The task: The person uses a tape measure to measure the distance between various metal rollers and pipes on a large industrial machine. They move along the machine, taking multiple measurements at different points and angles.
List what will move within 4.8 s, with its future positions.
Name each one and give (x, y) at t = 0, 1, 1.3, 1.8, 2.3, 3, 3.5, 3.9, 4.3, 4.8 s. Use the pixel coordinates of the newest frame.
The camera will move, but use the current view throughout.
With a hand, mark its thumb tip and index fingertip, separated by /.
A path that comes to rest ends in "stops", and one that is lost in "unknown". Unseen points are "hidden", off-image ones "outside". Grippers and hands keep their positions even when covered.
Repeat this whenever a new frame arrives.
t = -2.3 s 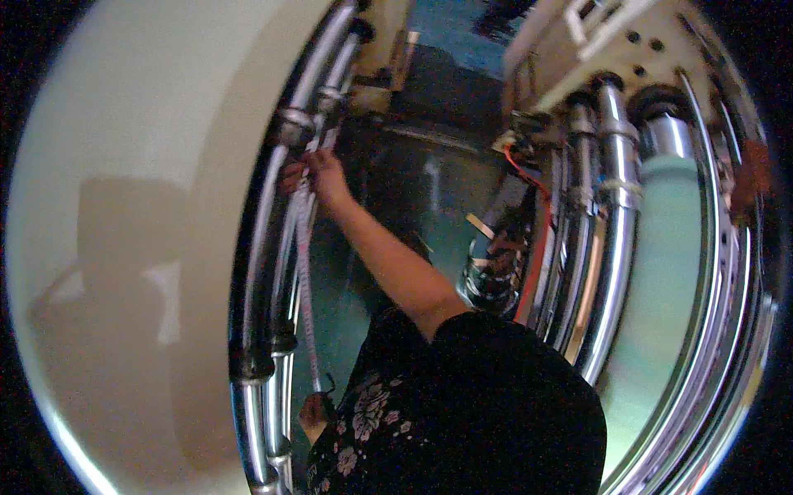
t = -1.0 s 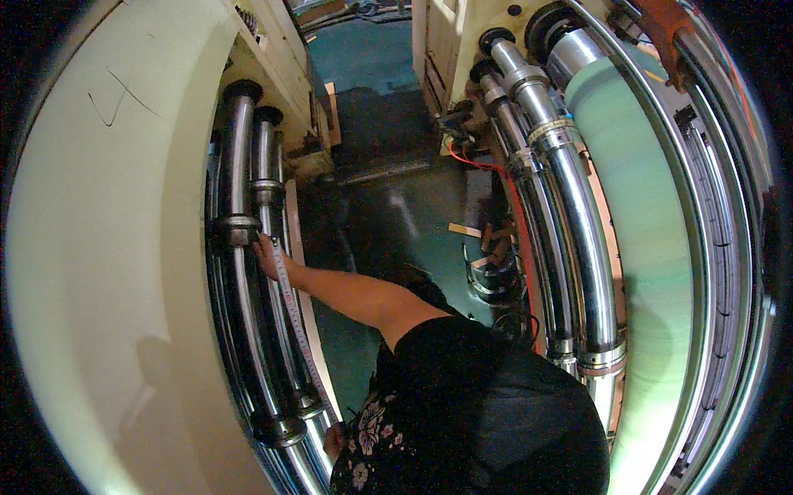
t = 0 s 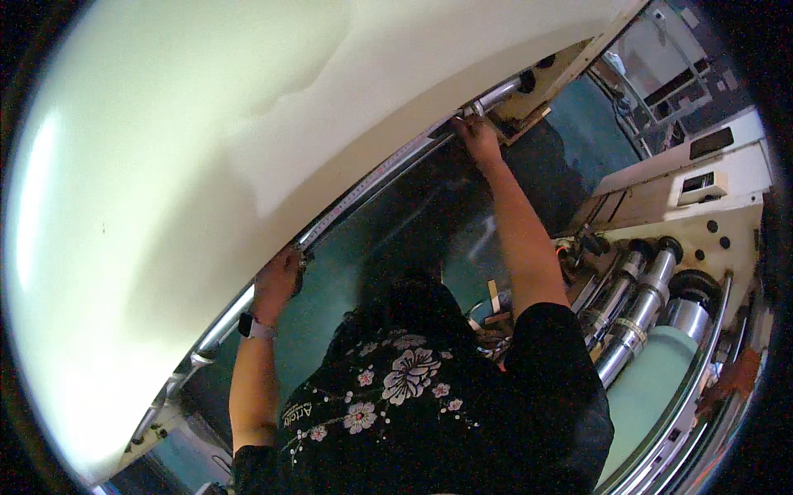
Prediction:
green tape measure: (297, 270) (295, 263) (300, 259) (323, 237) (322, 243) (312, 259) (323, 249) (317, 258) (291, 280) (267, 296)
left hand: (296, 256)/(293, 252) (292, 244)/(288, 237) (303, 235)/(298, 226) (325, 202)/(317, 193) (327, 208)/(320, 197) (317, 226)/(310, 212) (323, 208)/(312, 195) (323, 220)/(314, 205) (294, 254)/(288, 244) (264, 275)/(257, 263)
right hand: (457, 123)/(462, 118) (455, 117)/(447, 127) (456, 114)/(449, 119) (494, 104)/(488, 108) (487, 84)/(489, 82) (490, 86)/(489, 84) (489, 88)/(493, 82) (488, 86)/(489, 85) (494, 84)/(491, 79) (494, 87)/(498, 75)

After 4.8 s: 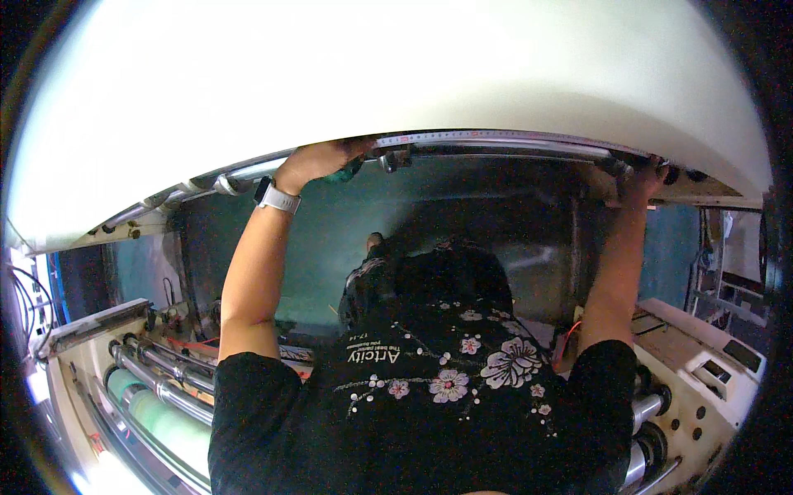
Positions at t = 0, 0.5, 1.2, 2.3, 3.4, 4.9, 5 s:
green tape measure: (344, 170) (340, 166) (345, 162) (340, 154) (341, 153) stops
left hand: (372, 146)/(370, 131) (365, 139)/(361, 123) stops

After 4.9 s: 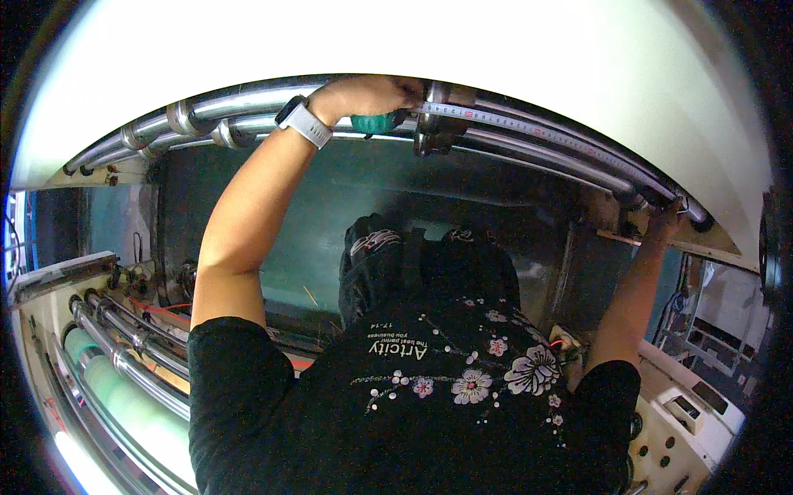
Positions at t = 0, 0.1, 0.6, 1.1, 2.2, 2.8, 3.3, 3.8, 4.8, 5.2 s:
green tape measure: (377, 121) (376, 122) (357, 123) (360, 119) (355, 122) (355, 124) (357, 125) (365, 124) (381, 118) (378, 117)
left hand: (419, 105)/(419, 96) (419, 104)/(419, 96) (414, 98)/(417, 86) (391, 98)/(393, 82) (395, 102)/(394, 86) (406, 102)/(405, 90) (411, 101)/(411, 87) (417, 103)/(418, 94) (424, 96)/(426, 85) (423, 101)/(423, 89)
right hand: (679, 200)/(677, 195) (678, 199)/(678, 195) (680, 206)/(675, 204) (661, 202)/(643, 197) (669, 199)/(669, 203) (668, 198)/(668, 195) (676, 198)/(677, 197) (674, 201)/(676, 197) (665, 203)/(674, 195) (667, 202)/(684, 203)

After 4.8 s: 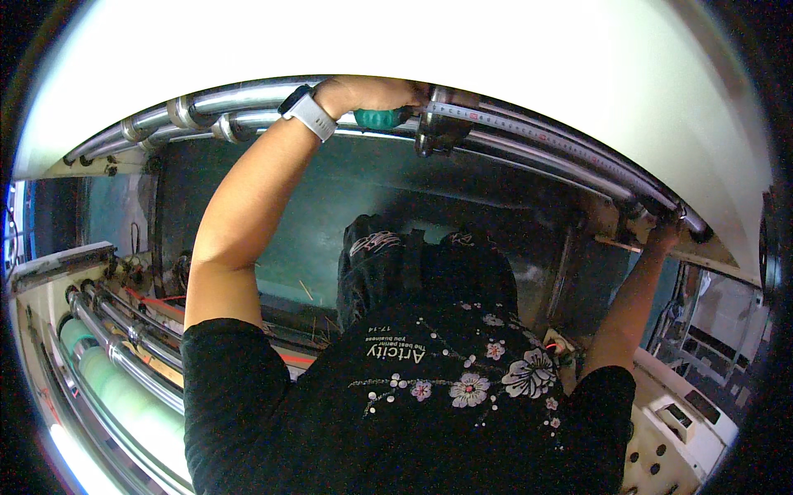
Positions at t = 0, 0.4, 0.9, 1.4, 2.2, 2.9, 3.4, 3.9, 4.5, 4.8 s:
green tape measure: (379, 118) (376, 117) (372, 118) (377, 116) (368, 115) (380, 113) (378, 116) (356, 122) (367, 120) (372, 121)
left hand: (423, 98)/(425, 86) (422, 103)/(423, 90) (417, 103)/(418, 90) (418, 104)/(420, 94) (416, 97)/(417, 87) (425, 98)/(426, 84) (423, 103)/(424, 91) (411, 96)/(410, 91) (422, 104)/(419, 90) (418, 103)/(421, 95)
right hand: (661, 206)/(670, 199) (663, 206)/(680, 207) (668, 199)/(675, 202) (676, 200)/(673, 196) (657, 208)/(666, 200) (657, 213)/(669, 205) (675, 206)/(668, 201) stops

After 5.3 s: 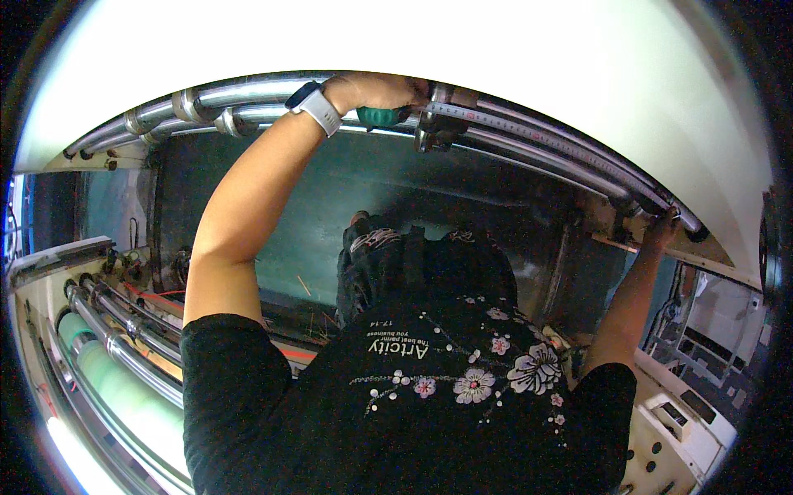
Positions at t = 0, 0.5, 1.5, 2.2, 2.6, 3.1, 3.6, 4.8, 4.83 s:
green tape measure: (382, 115) (369, 132) (353, 260) (335, 249) (331, 235) (336, 261) (323, 242) (347, 273) (347, 274)
metal hex key: (675, 213) hidden hidden hidden hidden (619, 227) (601, 204) (593, 208) (592, 209)
left hand: (424, 98)/(426, 88) (398, 121)/(397, 110) (378, 249)/(370, 246) (359, 239)/(355, 240) (351, 232)/(346, 229) (363, 247)/(354, 249) (339, 237)/(342, 233) (366, 256)/(360, 259) (368, 257)/(362, 259)
right hand: (674, 209)/(671, 204) (666, 207)/(670, 202) (666, 200)/(671, 187) (642, 205)/(631, 207) (639, 201)/(630, 193) (617, 224)/(613, 220) (610, 213)/(608, 207) (600, 210)/(597, 208) (600, 210)/(597, 208)

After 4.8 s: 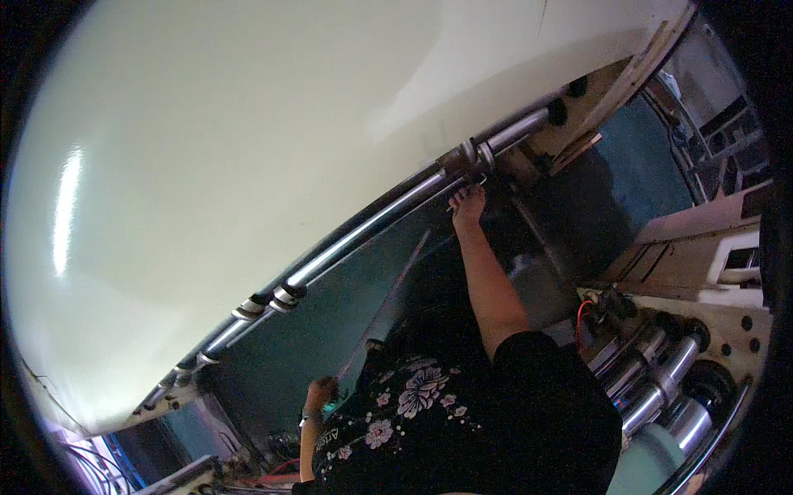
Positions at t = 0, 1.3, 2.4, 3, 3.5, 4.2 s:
green tape measure: (330, 401) (328, 386) (323, 382) (295, 387) (261, 354) (272, 306)
metal hex key: (468, 193) (460, 188) (448, 187) (455, 183) (486, 171) hidden
left hand: (335, 382)/(335, 384) (329, 368)/(331, 371) (326, 360)/(328, 362) (298, 366)/(299, 371) (261, 332)/(261, 336) (269, 298)/(268, 292)
right hand: (478, 184)/(470, 188) (479, 169)/(464, 173) (463, 175)/(449, 183) (466, 174)/(452, 182) (481, 168)/(473, 173) (483, 158)/(487, 141)

